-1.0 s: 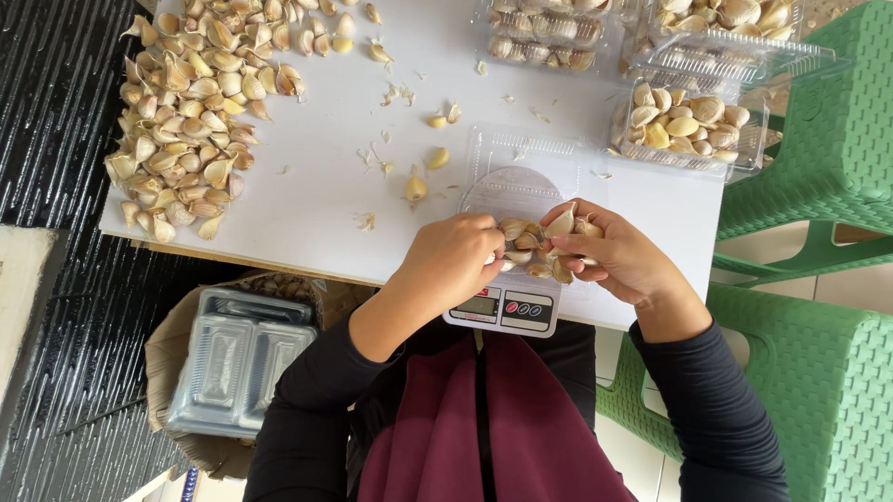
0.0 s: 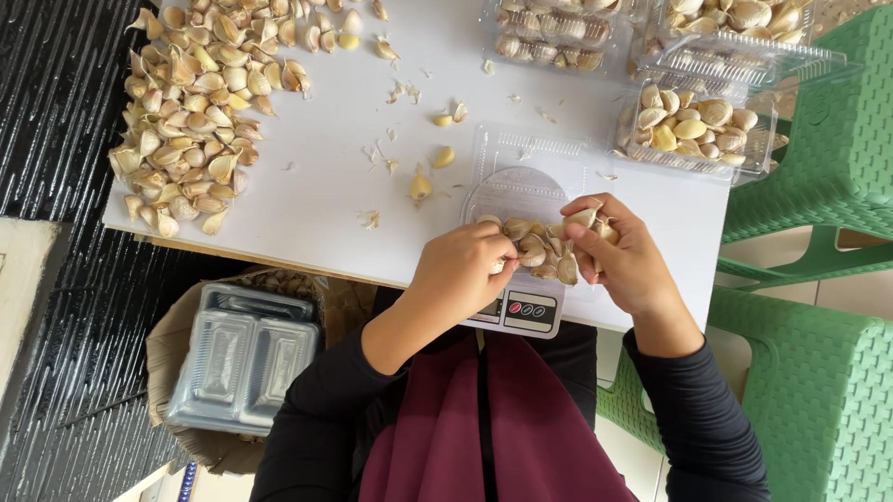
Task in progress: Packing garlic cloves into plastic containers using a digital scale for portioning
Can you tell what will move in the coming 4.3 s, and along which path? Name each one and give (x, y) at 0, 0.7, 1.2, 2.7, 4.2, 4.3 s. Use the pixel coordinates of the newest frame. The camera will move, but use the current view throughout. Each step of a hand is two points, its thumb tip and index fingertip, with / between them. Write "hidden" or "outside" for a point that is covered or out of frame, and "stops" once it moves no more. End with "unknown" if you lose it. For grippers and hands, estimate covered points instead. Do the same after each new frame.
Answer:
handful of garlic cloves: (592, 226) (572, 255) (571, 253) (565, 274) (572, 265) (579, 268)
right hand: (571, 227)/(565, 211) (551, 261)/(549, 240) (547, 257)/(548, 235) (534, 278)/(524, 246) (556, 264)/(549, 258) (558, 268)/(552, 260)

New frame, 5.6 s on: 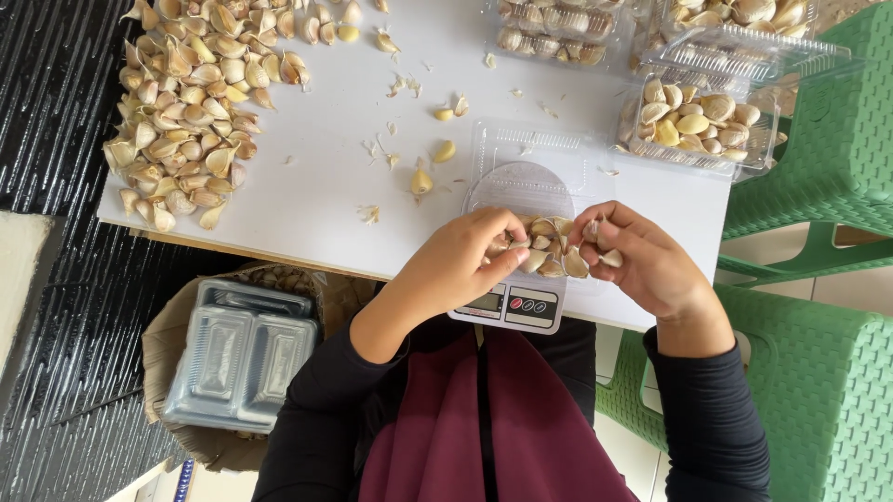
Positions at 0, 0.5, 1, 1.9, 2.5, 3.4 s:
handful of garlic cloves: (601, 244) (598, 246) (574, 243) (598, 257) (594, 253) (615, 248)
pale garlic clove: (515, 244) (498, 231) hidden hidden (522, 245) (542, 236)
left hand: (522, 258)/(520, 242) (498, 229)/(496, 238) (500, 233)/(495, 246) (537, 241)/(535, 239) (525, 241)/(520, 241) (548, 238)/(554, 224)
right hand: (603, 231)/(578, 224) (574, 262)/(566, 232) (549, 234)/(563, 236) (571, 257)/(573, 248) (567, 247)/(572, 243) (593, 238)/(588, 227)

